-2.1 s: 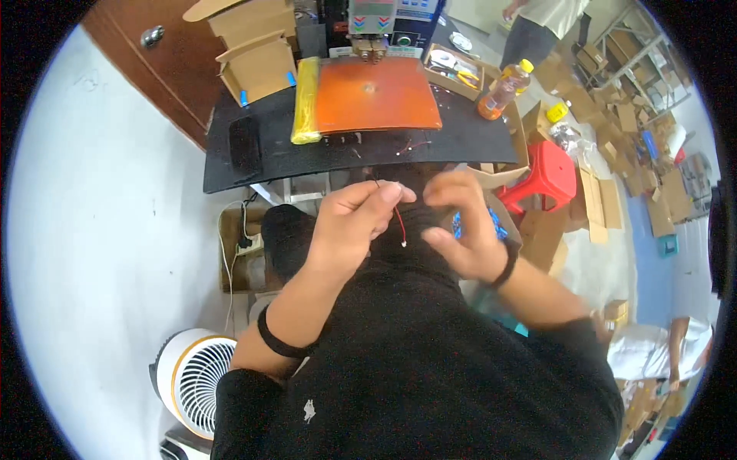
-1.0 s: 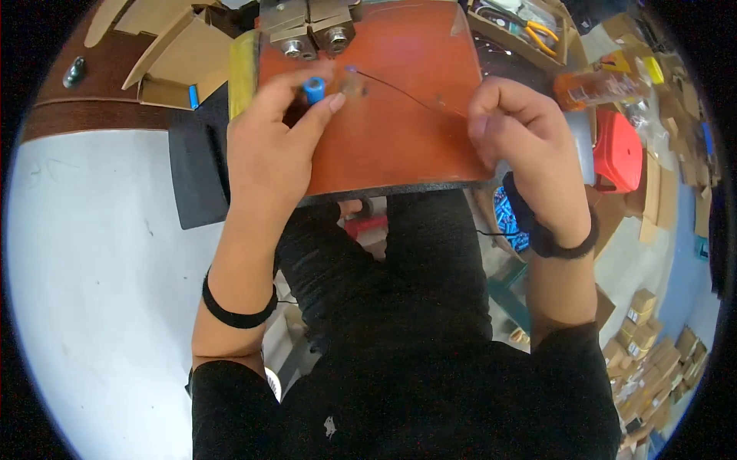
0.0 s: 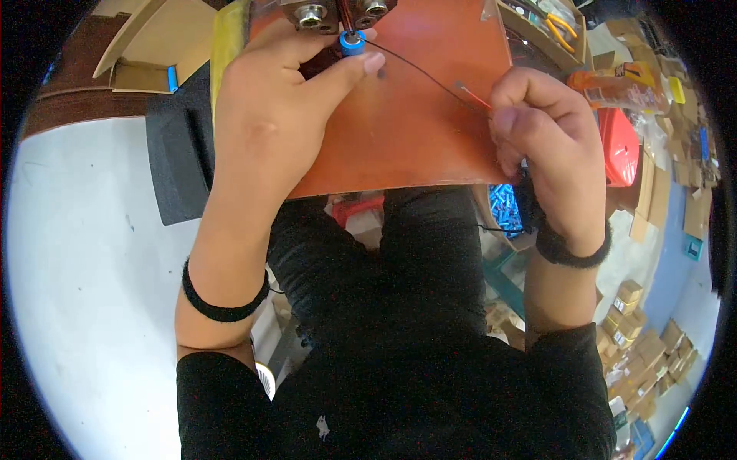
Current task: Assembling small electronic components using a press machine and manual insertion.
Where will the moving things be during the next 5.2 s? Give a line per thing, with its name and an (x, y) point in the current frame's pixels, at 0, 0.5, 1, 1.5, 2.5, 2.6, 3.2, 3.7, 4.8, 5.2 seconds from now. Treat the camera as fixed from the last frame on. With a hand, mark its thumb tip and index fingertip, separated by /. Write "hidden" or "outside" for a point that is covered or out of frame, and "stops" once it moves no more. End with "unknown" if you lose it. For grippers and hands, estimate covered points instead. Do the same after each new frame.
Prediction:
blue cylindrical battery: (352, 44) (341, 106) (363, 47) (358, 41) (484, 260) (506, 271) hidden hidden hidden hidden
red and black connector wire: (463, 98) (462, 79) (417, 79) (409, 79) hidden hidden hidden hidden hidden hidden
blue cylindrical battery: (173, 78) (173, 78) (173, 78) (173, 78) (173, 78) (173, 78) hidden hidden (171, 250) (362, 316)
left hand: (362, 65)/(353, 40) (356, 129)/(349, 75) (373, 70)/(358, 52) (367, 64)/(353, 44) (229, 122)/(221, 90) (196, 102)/(191, 81) (184, 68)/(185, 64) (183, 62)/(178, 66) (230, 257)/(199, 204) (414, 343)/(397, 329)
right hand: (497, 113)/(491, 125) (504, 75)/(492, 61) (426, 39)/(434, 48) (404, 32)/(418, 50) (532, 260)/(534, 259) (538, 264)/(539, 266) (536, 230)/(538, 216) (498, 97)/(506, 86) (639, 271)/(632, 233) (513, 327)/(582, 292)

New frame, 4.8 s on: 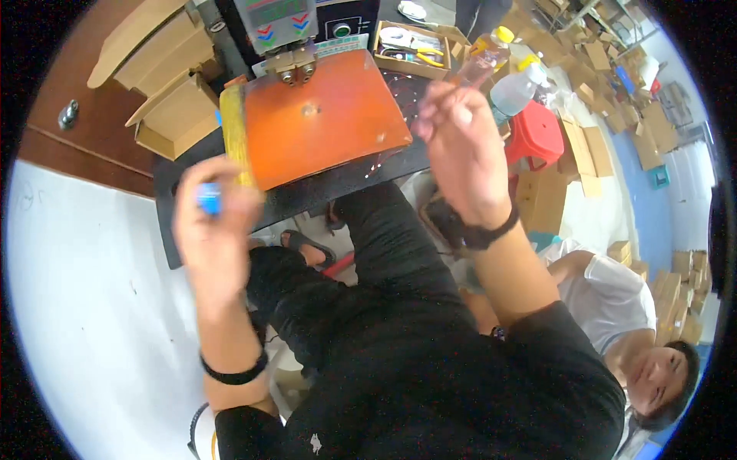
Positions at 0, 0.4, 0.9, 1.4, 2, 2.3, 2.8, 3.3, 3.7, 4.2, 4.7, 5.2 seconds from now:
blue cylindrical battery: (208, 198) (332, 238) (294, 140) (294, 109) (298, 103) (296, 105) (293, 102) (297, 117) (268, 171) (319, 236) (316, 254) (319, 178)
red and black connector wire: hidden hidden (399, 135) (351, 113) (352, 112) (346, 117) (348, 116) (355, 118) (379, 156) (417, 220) (386, 245) (360, 160)
left hand: (248, 192)/(233, 164) (373, 244)/(360, 248) (311, 148)/(305, 128) (311, 114)/(299, 114) (316, 110)/(303, 112) (310, 110)/(298, 110) (307, 109)/(297, 110) (308, 121)/(301, 118) (286, 171)/(286, 164) (314, 242)/(302, 212) (308, 257)/(311, 235) (319, 183)/(312, 170)
right hand: (465, 111)/(450, 103) (430, 201)/(446, 146) (415, 145)/(411, 148) (364, 117)/(364, 121) (364, 119)/(365, 120) (357, 119)/(361, 119) (359, 119)/(360, 122) (368, 120)/(371, 123) (374, 148)/(376, 147) (435, 226)/(431, 221) (408, 242)/(398, 233) (392, 208)/(379, 196)

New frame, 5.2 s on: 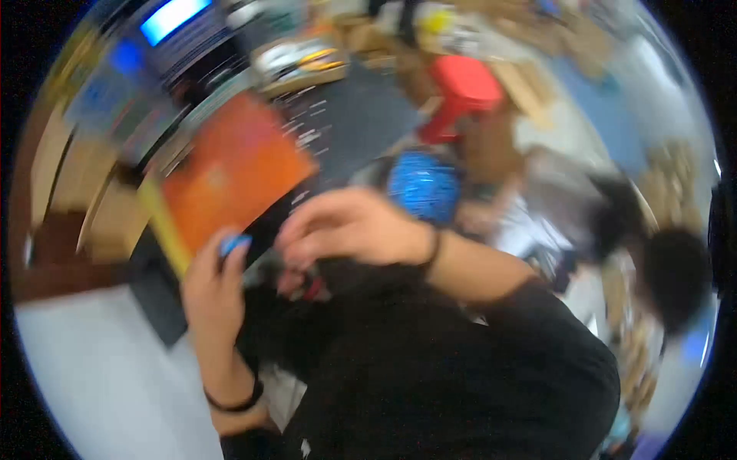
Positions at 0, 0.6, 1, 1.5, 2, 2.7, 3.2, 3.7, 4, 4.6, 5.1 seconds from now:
blue cylindrical battery: (234, 245) (206, 181) (200, 177) (199, 170) (198, 173) (414, 162) hidden hidden hidden hidden hidden
red and black connector wire: (259, 214) (222, 151) (216, 148) (210, 151) (208, 152) (419, 137) hidden hidden hidden hidden hidden
blue cylindrical battery: (140, 219) (140, 219) (140, 219) (140, 219) (140, 219) (140, 219) (136, 220) (131, 222) (128, 223) (116, 260) (200, 190)
left hand: (238, 248)/(228, 236) (216, 186)/(203, 177) (209, 181)/(197, 175) (211, 177)/(197, 172) (208, 176)/(197, 178) (132, 224)/(129, 223) (141, 221)/(132, 213) (154, 205)/(143, 202) (133, 224)/(130, 219) (131, 251)/(113, 231) (217, 196)/(204, 182)
right hand: (299, 250)/(285, 242) (233, 151)/(232, 143) (225, 148)/(225, 143) (214, 140)/(221, 144) (213, 149)/(216, 148) (434, 137)/(432, 135) (335, 130)/(321, 119) (300, 126)/(296, 119) (307, 118)/(301, 113) (335, 43)/(328, 43) (291, 169)/(292, 167)

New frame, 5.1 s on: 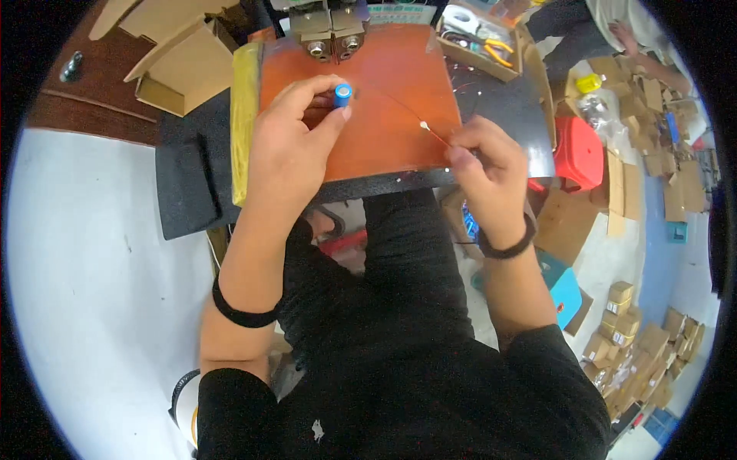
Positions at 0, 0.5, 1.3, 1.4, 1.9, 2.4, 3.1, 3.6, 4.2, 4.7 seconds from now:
blue cylindrical battery: (342, 95) (343, 94) (337, 77) (338, 77) (334, 76) (333, 118) (318, 110) (340, 84) (344, 74) (340, 74)
red and black connector wire: (428, 129) (412, 134) (397, 124) (397, 122) (395, 121) (404, 104) (394, 85) (377, 75) (364, 70) (368, 67)
left hand: (346, 113)/(339, 87) (345, 111)/(333, 83) (340, 96)/(318, 77) (343, 91)/(322, 72) (339, 92)/(319, 74) (329, 126)/(316, 104) (337, 122)/(332, 99) (353, 96)/(348, 80) (354, 88)/(340, 77) (354, 88)/(335, 82)
right hand: (452, 150)/(453, 148) (437, 157)/(436, 150) (420, 145)/(421, 139) (420, 145)/(421, 139) (416, 142)/(419, 138) (425, 116)/(420, 106) (422, 98)/(418, 87) (385, 71)/(383, 73) (384, 61)/(374, 61) (381, 67)/(379, 68)

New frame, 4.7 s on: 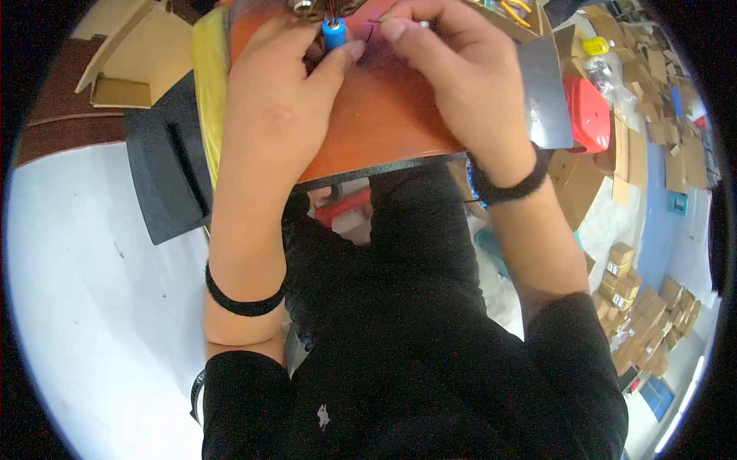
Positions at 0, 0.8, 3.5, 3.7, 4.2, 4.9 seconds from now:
blue cylindrical battery: (334, 34) (564, 147) hidden hidden hidden hidden
small open cardboard box: (138, 58) (138, 58) hidden hidden (533, 34) (533, 34)
left hand: (355, 52)/(327, 45) (348, 28)/(324, 35) unknown
right hand: (392, 25)/(387, 26) (592, 154)/(589, 151) unknown

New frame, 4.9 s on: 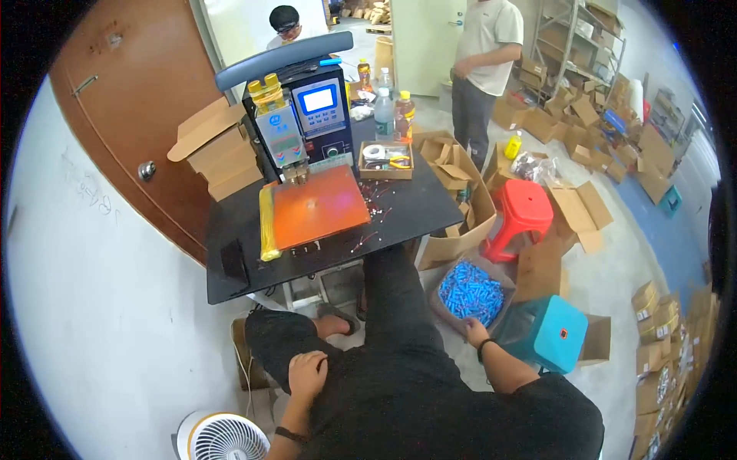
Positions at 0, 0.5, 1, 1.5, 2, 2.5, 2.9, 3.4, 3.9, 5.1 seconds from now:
iced tea bottle with yellow cap: (404, 117) (404, 117) (404, 117) (404, 117) (404, 117) (404, 117) (404, 117) (398, 122) (453, 132) (368, 279)
left hand: (325, 362)/(323, 357) (327, 361)/(326, 359) (327, 345)/(326, 344) (338, 316)/(336, 314) (311, 328)/(311, 325) (218, 260)/(215, 255) (228, 271)/(223, 262) (196, 308)/(190, 299) (310, 276)/(305, 260) (380, 306)/(385, 250)
right hand: (462, 323)/(463, 318) (477, 241)/(469, 253) (526, 241)/(497, 248) (460, 264)/(455, 270) (438, 304)/(435, 292) (425, 317)/(428, 295) (453, 305)/(459, 288) (391, 104)/(402, 97) (461, 116)/(470, 111) (380, 230)/(392, 216)

